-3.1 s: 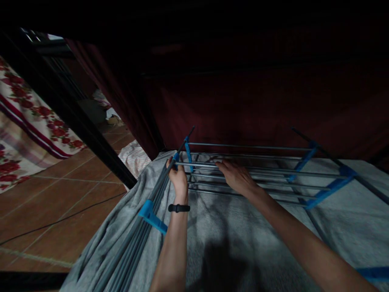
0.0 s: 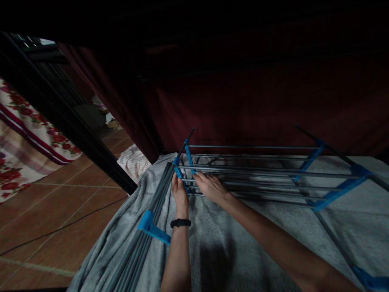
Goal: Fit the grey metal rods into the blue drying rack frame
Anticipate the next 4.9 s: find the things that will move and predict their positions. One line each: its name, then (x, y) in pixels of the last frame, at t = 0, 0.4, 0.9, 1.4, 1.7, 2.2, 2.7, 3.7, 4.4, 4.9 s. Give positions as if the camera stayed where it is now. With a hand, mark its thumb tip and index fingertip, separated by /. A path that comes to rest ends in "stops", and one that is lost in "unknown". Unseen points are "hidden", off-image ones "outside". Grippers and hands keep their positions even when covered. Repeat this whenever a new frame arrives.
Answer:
blue and grey drying rack frame: (252, 183) (251, 182) (252, 183) (252, 184) (252, 184) (252, 184) (247, 182) hidden (242, 183) (246, 183)
grey metal rod: (258, 184) (258, 181) (257, 180) (256, 181) (256, 181) (257, 182) (251, 180) (250, 179) (264, 188) (264, 188)
right hand: (200, 182)/(193, 180) (193, 181)/(186, 179) (192, 179)/(186, 178) (191, 180)/(186, 180) (190, 180)/(185, 181) (190, 180)/(188, 185) (203, 184)/(200, 177) (224, 184)/(221, 180) (352, 291)/(345, 284) (386, 267)/(385, 259)

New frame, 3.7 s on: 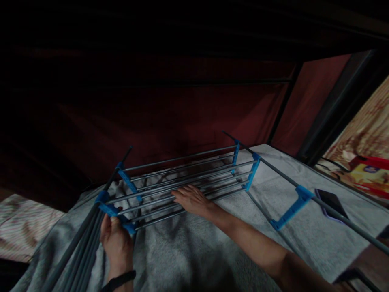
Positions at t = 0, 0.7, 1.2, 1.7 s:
grey metal rod: (190, 191) (200, 196) stops
right hand: (175, 202)/(172, 199) (274, 243)/(271, 240) (281, 215)/(281, 209) (283, 208)/(283, 205)

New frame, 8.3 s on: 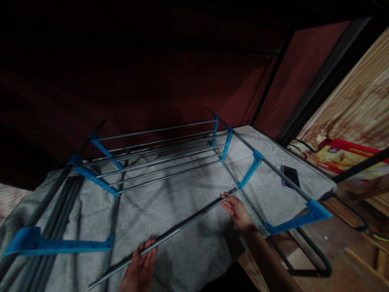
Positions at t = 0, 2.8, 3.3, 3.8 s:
grey metal rod: (173, 233) (198, 222) (192, 225) (176, 228)

